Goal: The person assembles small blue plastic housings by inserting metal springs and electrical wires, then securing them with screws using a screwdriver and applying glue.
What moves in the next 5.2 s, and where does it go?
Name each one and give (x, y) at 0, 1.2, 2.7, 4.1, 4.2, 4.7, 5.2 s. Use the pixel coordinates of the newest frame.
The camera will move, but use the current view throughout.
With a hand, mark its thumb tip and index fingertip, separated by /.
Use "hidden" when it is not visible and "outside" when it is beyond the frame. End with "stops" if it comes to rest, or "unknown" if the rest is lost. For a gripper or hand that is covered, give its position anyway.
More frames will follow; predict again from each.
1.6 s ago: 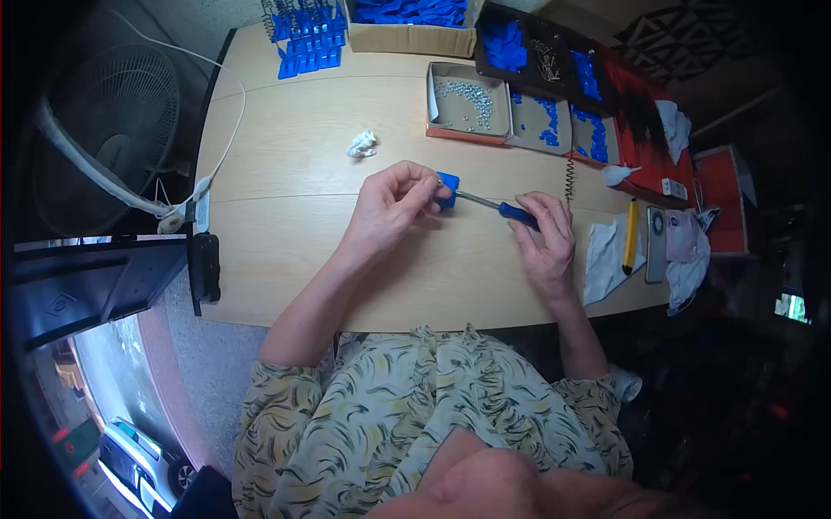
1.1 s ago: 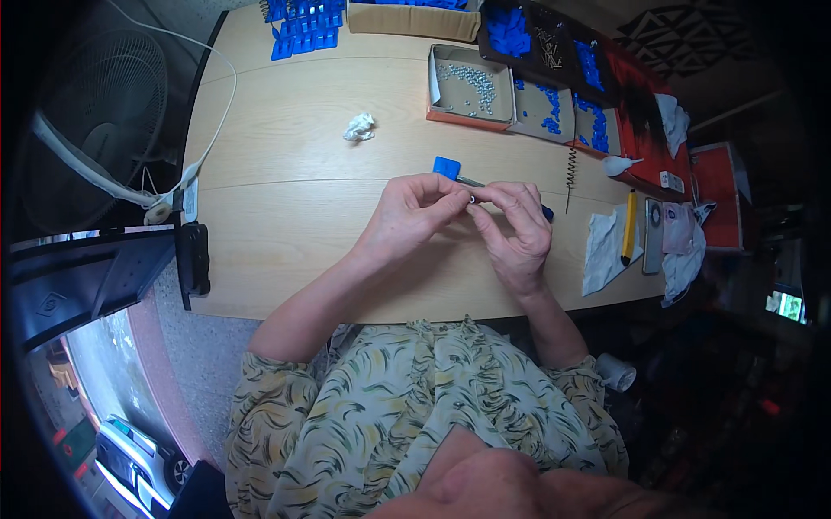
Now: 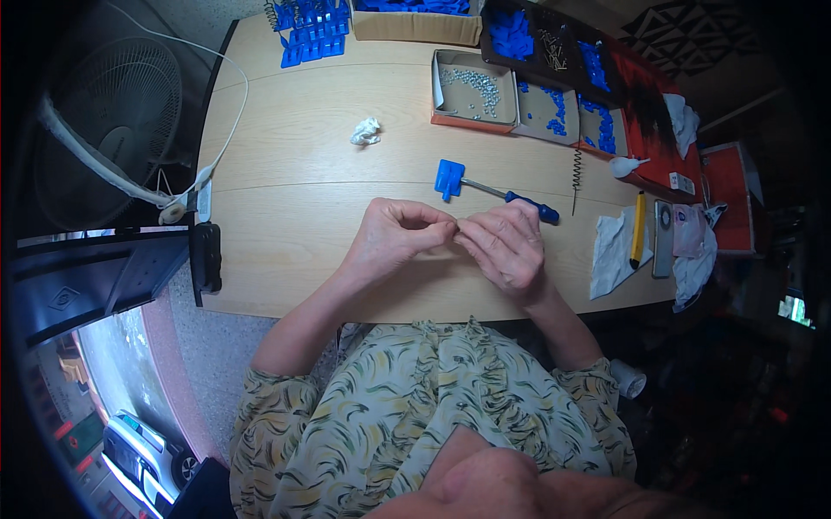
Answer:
blue-handled screwdriver: (513, 199) (508, 203) (503, 212) (509, 209) stops
left hand: (448, 229)/(451, 225) (433, 175)/(428, 179) (432, 184)/(433, 170) stops
right hand: (467, 240)/(468, 220) (527, 219)/(524, 201) (523, 231)/(519, 212) (530, 225)/(528, 207) (533, 228)/(533, 207) (533, 228)/(532, 210) (529, 222)/(523, 225)

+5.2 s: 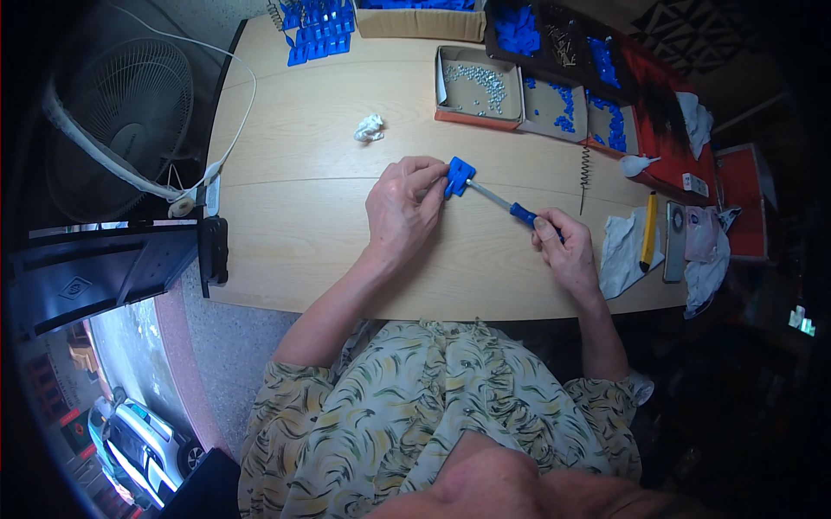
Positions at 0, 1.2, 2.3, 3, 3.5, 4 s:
blue plastic housing: (458, 175) (465, 168) (452, 152) (456, 155) (462, 160) (451, 153)
blue-handled screwdriver: (515, 210) (532, 208) (540, 176) (538, 179) (540, 183) (522, 192)
left hand: (441, 179)/(443, 168) (447, 179)/(451, 162) (442, 161)/(440, 146) (446, 162)/(446, 147) (450, 167)/(450, 151) (433, 163)/(437, 150)
right hand: (536, 222)/(530, 225) (547, 233)/(549, 218) (559, 192)/(558, 178) (558, 192)/(553, 187) (567, 194)/(560, 189) (545, 214)/(547, 191)

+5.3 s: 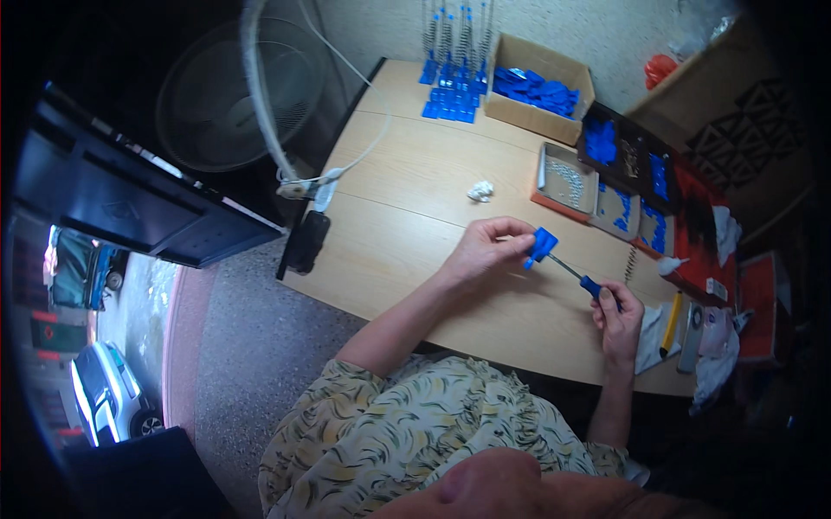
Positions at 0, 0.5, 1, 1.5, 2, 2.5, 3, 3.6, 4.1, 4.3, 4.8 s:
blue plastic housing: (541, 244) (532, 262) (527, 258) (525, 254) (520, 255) (517, 255) (517, 252) (520, 239) stops
blue-handled screwdriver: (586, 283) (577, 295) (575, 287) (577, 284) (570, 286) (566, 287) (566, 286) (563, 280) stops
left hand: (530, 238)/(535, 237) (525, 257)/(532, 255) (522, 252)/(529, 259) (517, 248)/(531, 243) (514, 249)/(526, 247) (508, 249)/(522, 244) (507, 240)/(523, 241) (512, 246)/(521, 224) (504, 241)/(505, 230) stops
right hand: (603, 289)/(596, 285) (597, 299)/(588, 296) (595, 289)/(587, 286) (589, 301)/(595, 285) (581, 299)/(582, 293) (589, 296)/(580, 297) (574, 298)/(578, 291) (574, 287)/(569, 292) (570, 295)/(578, 282) (571, 293)/(578, 282) (568, 299)/(572, 285)

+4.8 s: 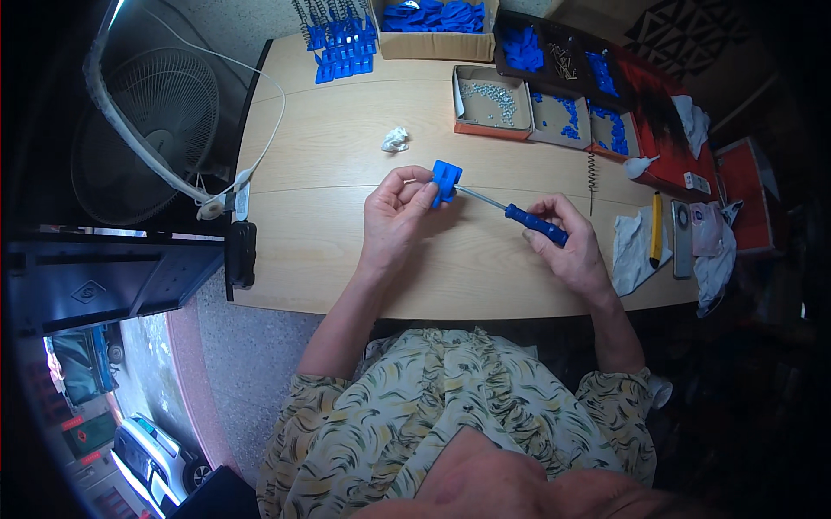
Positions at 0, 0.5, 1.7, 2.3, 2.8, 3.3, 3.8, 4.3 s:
blue plastic housing: (445, 180) (445, 178) (467, 180) (463, 190) (468, 195) (457, 203) (451, 197) (454, 195)
blue-handled screwdriver: (510, 211) (514, 209) (533, 213) (525, 232) (530, 237) (524, 246) (518, 232) (520, 230)
left hand: (431, 187)/(429, 174) (432, 185)/(433, 175) (454, 186)/(453, 175) (451, 199)/(454, 169) (460, 210)/(460, 179) (454, 220)/(461, 190) (451, 204)/(458, 186) (450, 199)/(461, 185)
right hand: (526, 232)/(528, 215) (533, 224)/(529, 216) (534, 216)/(537, 222) (523, 243)/(534, 228) (529, 246)/(536, 239) (522, 259)/(534, 242) (521, 248)/(528, 237) (521, 244)/(529, 227)

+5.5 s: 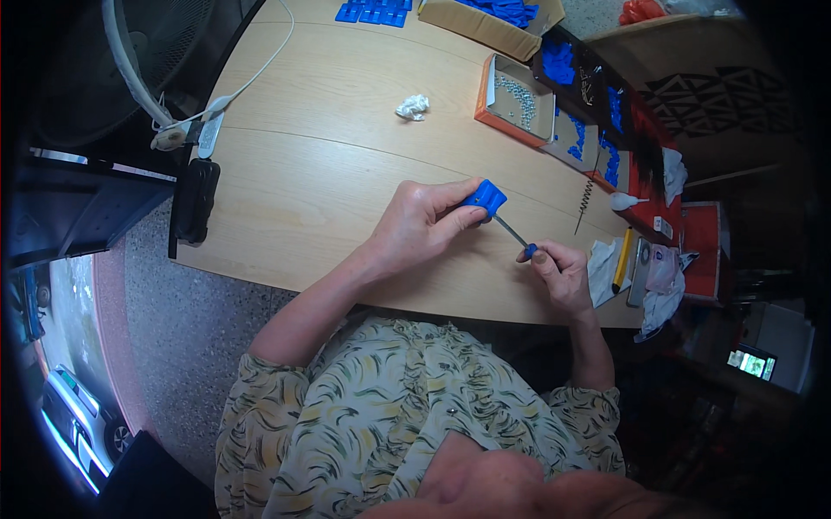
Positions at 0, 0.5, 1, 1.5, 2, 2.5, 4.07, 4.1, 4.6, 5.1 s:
blue plastic housing: (486, 200) (474, 195) (477, 203) (469, 196) (475, 201) (478, 205) (452, 159) (448, 156) (461, 154) (457, 166)
blue-handled screwdriver: (528, 249) (523, 247) (520, 253) (518, 245) (522, 251) (522, 256) (576, 231) (589, 229) (605, 242) (609, 244)
left hand: (478, 214)/(485, 185) (470, 207)/(475, 179) (470, 212)/(477, 188) (465, 205)/(470, 180) (469, 213)/(479, 184) (470, 218)/(482, 189) (447, 150)/(465, 135) (442, 144)/(458, 130) (444, 140)/(474, 135) (446, 151)/(480, 148)
right hand: (532, 253)/(524, 259) (516, 255)/(527, 241) (518, 262)/(518, 253) (511, 253)/(523, 241) (515, 260)/(522, 250) (517, 265)/(520, 257) (572, 240)/(567, 232) (586, 234)/(583, 226) (601, 238)/(611, 235) (528, 205)/(551, 184)

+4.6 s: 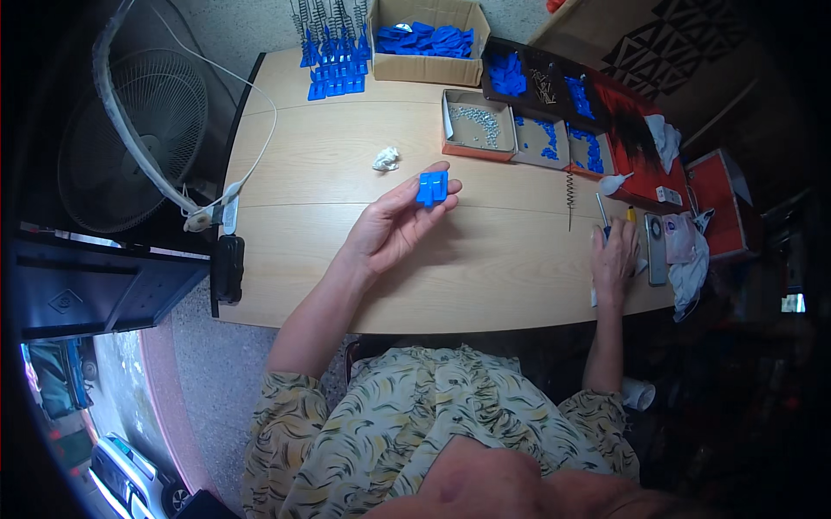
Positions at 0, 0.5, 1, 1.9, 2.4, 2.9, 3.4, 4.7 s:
blue plastic housing: (432, 188) (430, 200) (447, 198) (458, 209) stops
left hand: (412, 180)/(440, 168) (414, 190)/(447, 178) (433, 190)/(450, 181) (452, 214)/(468, 199) (452, 210)/(468, 191) (451, 213)/(455, 189) (425, 199)/(431, 184) (459, 203)/(464, 194)
right hand: (602, 227)/(611, 221) (497, 215)/(508, 190) (450, 230)/(457, 186) (463, 218)/(465, 202) (460, 225)/(468, 198) (460, 211)/(459, 195) (467, 214)/(470, 186) (461, 224)/(465, 196)

